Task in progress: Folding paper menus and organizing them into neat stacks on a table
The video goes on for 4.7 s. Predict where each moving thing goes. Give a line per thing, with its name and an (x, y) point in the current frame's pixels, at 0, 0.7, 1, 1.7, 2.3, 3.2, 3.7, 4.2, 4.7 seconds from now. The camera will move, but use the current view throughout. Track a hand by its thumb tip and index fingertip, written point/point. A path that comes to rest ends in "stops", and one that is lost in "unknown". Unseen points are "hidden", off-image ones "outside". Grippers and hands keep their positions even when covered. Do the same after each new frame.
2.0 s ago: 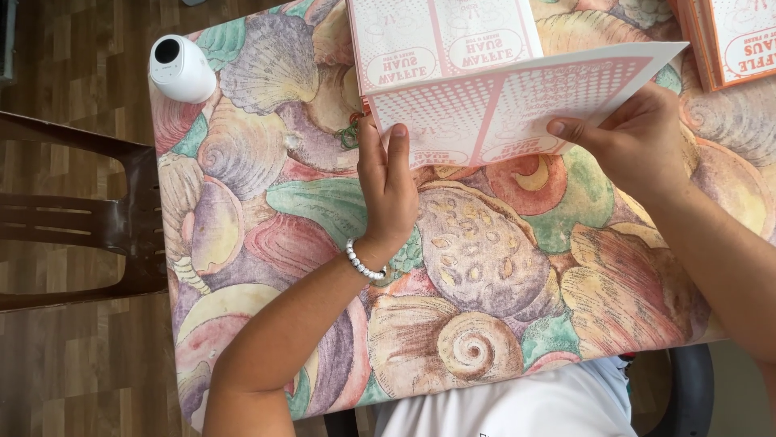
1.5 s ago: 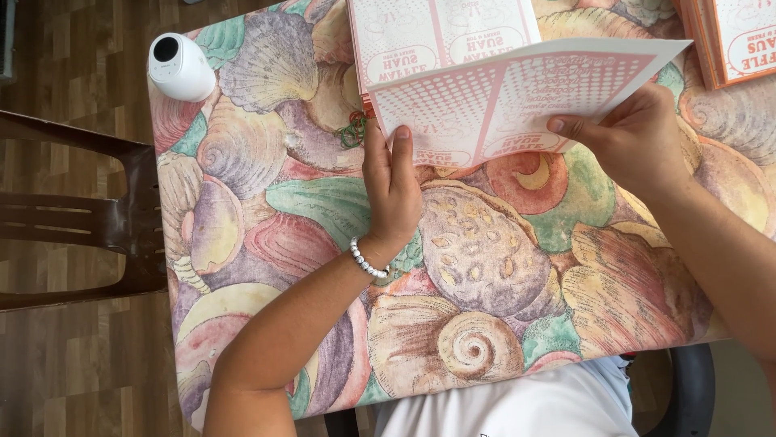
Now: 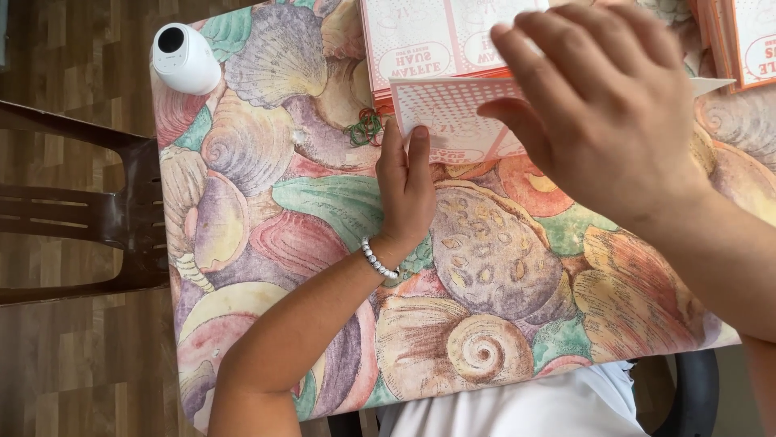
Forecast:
pink-printed Waffle Haus paper menu sheets: (500, 121) (566, 235) (543, 229) (543, 228) (544, 225) (545, 224) (544, 229) (544, 225) (550, 233)
left hand: (419, 131)/(427, 142) (442, 199)/(438, 166) (464, 174)/(469, 153) (458, 171)/(464, 169) (435, 168)/(442, 186) (446, 171)/(445, 179) (462, 169)/(445, 192) (457, 167)/(466, 164) (480, 171)/(492, 134)
right hand: (475, 106)/(503, 33) (533, 149)/(521, 146) (509, 163)/(499, 164) (507, 162)/(502, 163) (508, 160)/(501, 160) (525, 161)/(497, 164) (513, 180)/(502, 172) (517, 172)/(499, 167) (534, 166)/(546, 171)

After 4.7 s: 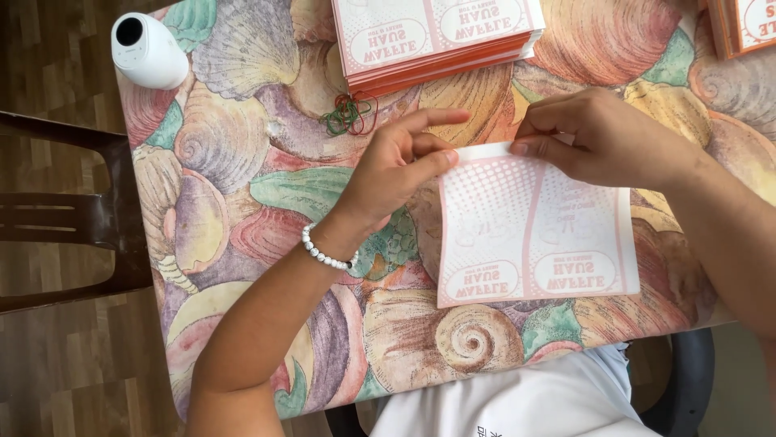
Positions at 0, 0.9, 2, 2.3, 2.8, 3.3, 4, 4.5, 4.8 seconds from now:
pink-printed Waffle Haus paper menu sheets: (533, 221) (501, 104) (483, 148) (485, 133) (465, 102) (498, 100) (507, 89) (515, 90) (517, 89)
orange-printed Waffle Haus paper menu sheet: (759, 22) (759, 22) (589, 50) (556, 55) (583, 65) (553, 1) (545, 14) hidden hidden
left hand: (457, 159)/(469, 117) (380, 104)/(392, 54) (418, 122)/(416, 99) (416, 77)/(419, 76) (394, 70)/(387, 65) (413, 81)/(358, 44) (405, 80)/(395, 76) (401, 92)/(400, 95) (404, 93)/(405, 81)
right hand: (515, 149)/(529, 154) (592, 79)/outside unknown

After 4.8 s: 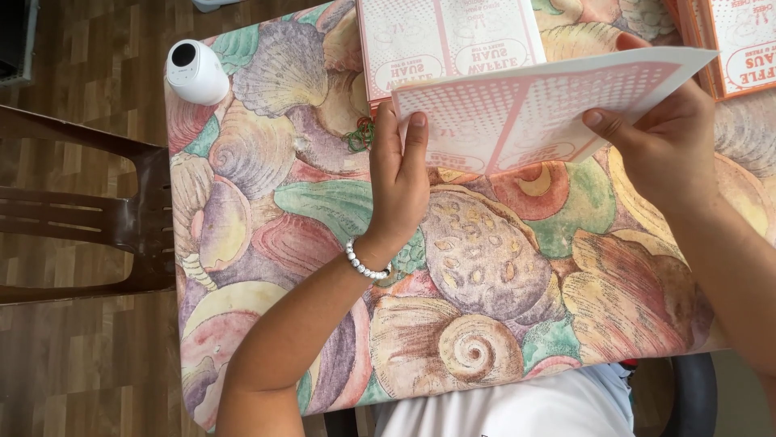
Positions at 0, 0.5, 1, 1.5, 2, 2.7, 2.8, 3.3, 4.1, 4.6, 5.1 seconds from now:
pink-printed Waffle Haus paper menu sheets: (517, 119) (520, 116) (521, 109) (521, 106) (522, 110) (505, 113) (500, 118) (527, 232) (513, 277) (501, 253) (518, 251)
left hand: (417, 116)/(419, 107) (421, 129)/(421, 148) (421, 128)/(427, 147) (421, 132)/(420, 157) (419, 133)/(426, 147) (424, 135)/(431, 123) (425, 135)/(432, 128) (438, 221)/(443, 203) (436, 202)/(442, 202) (428, 199)/(432, 198) (440, 198)/(446, 197)
right hand: (589, 115)/(617, 54) (586, 116)/(609, 60) (580, 119)/(585, 91) (579, 119)/(584, 95) (578, 121)/(583, 103) (487, 90)/(512, 36) (478, 81)/(489, 46) (515, 145)/(507, 156) (555, 185)/(554, 201) (560, 138)/(557, 126) (476, 185)/(478, 185)

